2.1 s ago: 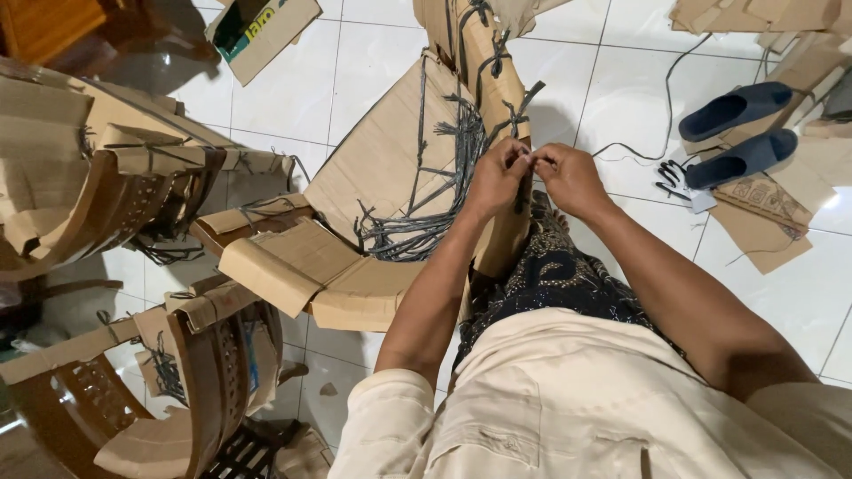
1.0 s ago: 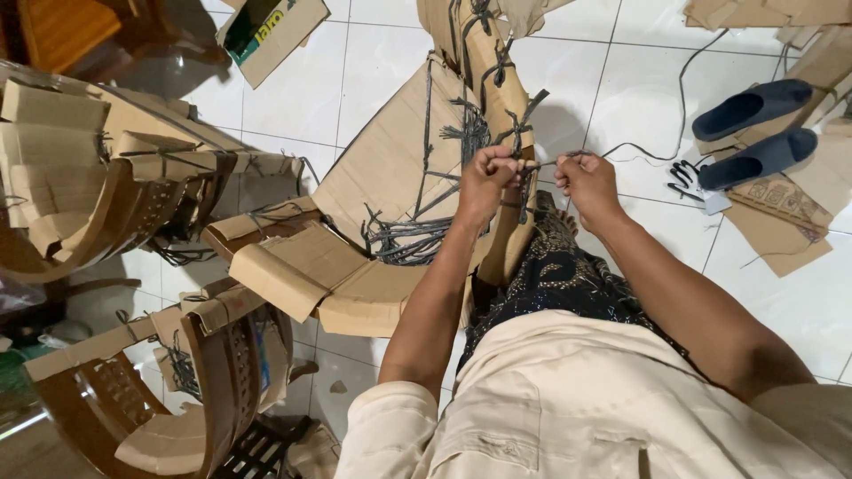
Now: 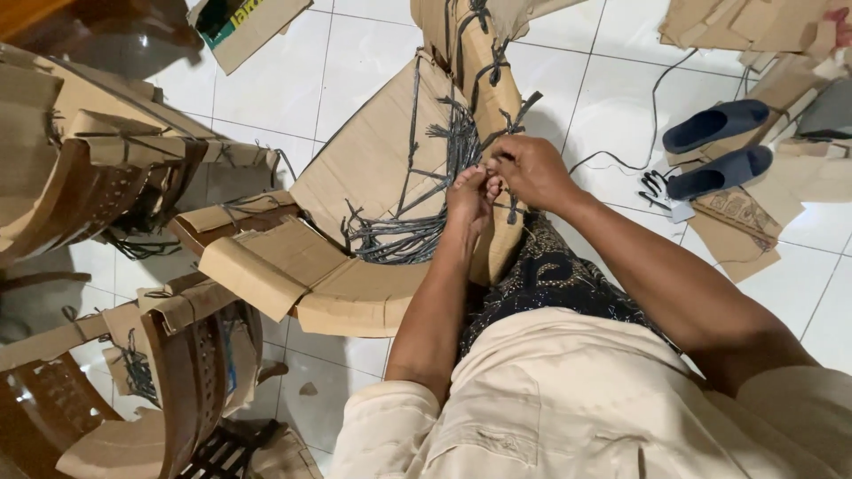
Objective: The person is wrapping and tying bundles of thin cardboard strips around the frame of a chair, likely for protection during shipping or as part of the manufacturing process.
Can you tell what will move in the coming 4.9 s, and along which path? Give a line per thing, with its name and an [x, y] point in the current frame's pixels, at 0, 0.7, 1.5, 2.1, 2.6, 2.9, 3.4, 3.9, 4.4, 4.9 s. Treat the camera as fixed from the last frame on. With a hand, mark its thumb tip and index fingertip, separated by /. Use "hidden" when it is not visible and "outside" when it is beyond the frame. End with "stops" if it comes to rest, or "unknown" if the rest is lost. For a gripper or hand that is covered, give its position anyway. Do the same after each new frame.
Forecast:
dark gray plastic twine piece: [494, 165] [506, 159] [502, 157] [503, 159] [505, 159] [503, 159] [506, 162] stops
left hand: [485, 169]/[482, 167] [501, 155]/[495, 152] [506, 156]/[511, 161] [503, 157]/[498, 156] [505, 169]/[487, 142] [500, 170]/[485, 142] [503, 168]/[502, 165] [504, 175]/[500, 174] [495, 187]/[491, 177] [409, 289]/[401, 286]
right hand: [494, 159]/[492, 157] [505, 155]/[503, 153] [509, 155]/[505, 150] [510, 163]/[504, 152] [511, 158]/[507, 154] [510, 165]/[509, 161] [511, 158]/[508, 161] [513, 160]/[509, 157] [540, 163]/[540, 152] [534, 173]/[533, 163]

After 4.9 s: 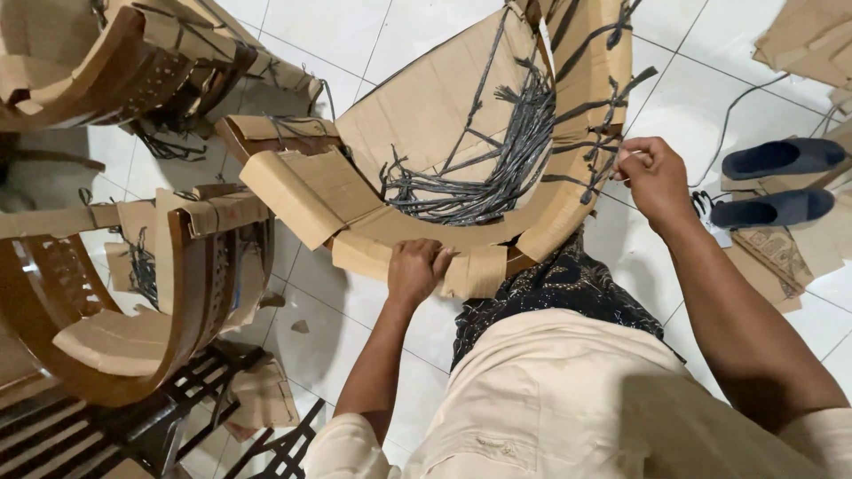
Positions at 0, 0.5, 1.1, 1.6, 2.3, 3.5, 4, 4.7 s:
dark gray plastic twine piece: hidden hidden hidden hidden [462, 159] [426, 181] [396, 187] [408, 207]
left hand: [454, 249]/[443, 244] [447, 248]/[437, 245] [440, 244]/[430, 241] [438, 243]/[429, 238] [443, 252]/[432, 250] [432, 206]/[433, 219] [380, 200]/[362, 172] [426, 208]/[424, 234]
right hand: [624, 158]/[624, 147] [525, 144]/[517, 135] [490, 175]/[493, 174] [493, 176]/[496, 178] [469, 162]/[469, 157] [425, 144]/[414, 138] [411, 166]/[406, 148] [410, 215]/[405, 203]

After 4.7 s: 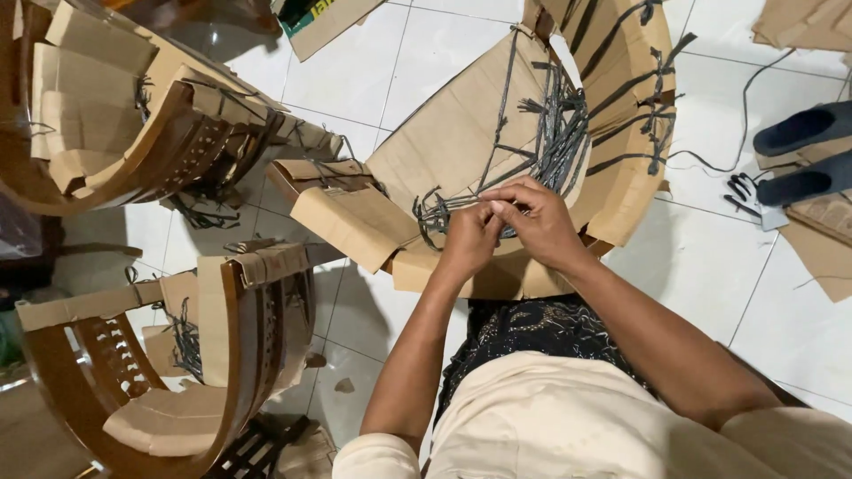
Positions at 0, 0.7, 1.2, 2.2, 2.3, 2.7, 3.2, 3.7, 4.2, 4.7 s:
dark gray plastic twine piece: [485, 202] [514, 203] [517, 192] [527, 220] [527, 220] [537, 222] [588, 210] [638, 212] [624, 200] [577, 214]
left hand: [501, 203]/[502, 232] [514, 213]/[513, 200] [505, 205]/[508, 214] [514, 217]/[520, 235] [515, 218]/[520, 236] [529, 235]/[526, 231] [531, 206]/[533, 213] [555, 197]/[546, 209] [572, 213]/[565, 209] [550, 222]/[544, 220]
right hand: [492, 205]/[485, 195] [521, 189]/[531, 201] [532, 192]/[528, 161] [536, 214]/[535, 201] [537, 213]/[537, 205] [548, 202]/[558, 219] [675, 194]/[645, 219] [720, 215]/[698, 227] [675, 200]/[664, 196] [601, 214]/[593, 217]

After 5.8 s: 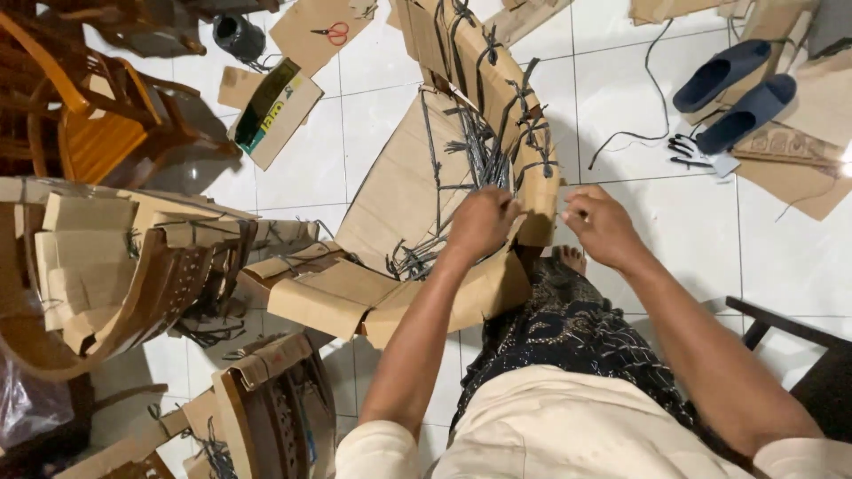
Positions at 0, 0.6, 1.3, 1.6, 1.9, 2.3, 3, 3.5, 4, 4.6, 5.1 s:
dark gray plastic twine piece: [539, 213] [558, 190] [554, 210] [549, 202] [548, 198] [540, 203] [549, 214] [547, 212] [562, 207] [550, 201] [540, 198]
left hand: [519, 208]/[519, 213] [552, 185]/[555, 195] [555, 207]/[556, 203] [554, 206]/[552, 209] [547, 202]/[548, 210] [531, 198]/[532, 206] [548, 216]/[536, 211] [530, 223]/[527, 227] [563, 215]/[560, 208] [559, 207]/[559, 205] [543, 196]/[547, 197]
right hand: [566, 214]/[567, 219] [566, 198]/[556, 205] [564, 212]/[573, 215] [551, 200]/[554, 196] [559, 196]/[547, 183] [549, 212]/[543, 198] [549, 214]/[546, 220] [577, 205]/[577, 213] [573, 198]/[573, 205] [555, 194]/[551, 196] [550, 209]/[546, 193]

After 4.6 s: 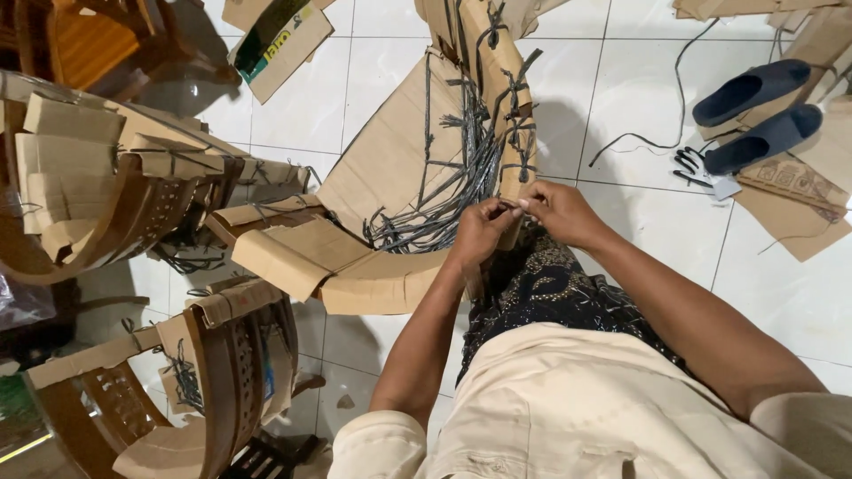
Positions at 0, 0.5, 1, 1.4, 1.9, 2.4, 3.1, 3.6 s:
left hand: [521, 214]/[522, 212] [510, 199]/[514, 200] [511, 214]/[498, 186] [517, 220]/[504, 190] [512, 212]/[511, 212] [511, 216]/[508, 216] [459, 284]/[439, 261] [470, 302]/[448, 274]
right hand: [522, 199]/[519, 200] [515, 213]/[514, 196] [512, 207]/[510, 203] [521, 213]/[522, 211] [522, 210]/[515, 212] [519, 211]/[516, 205] [558, 219]/[557, 212] [454, 279]/[453, 259]

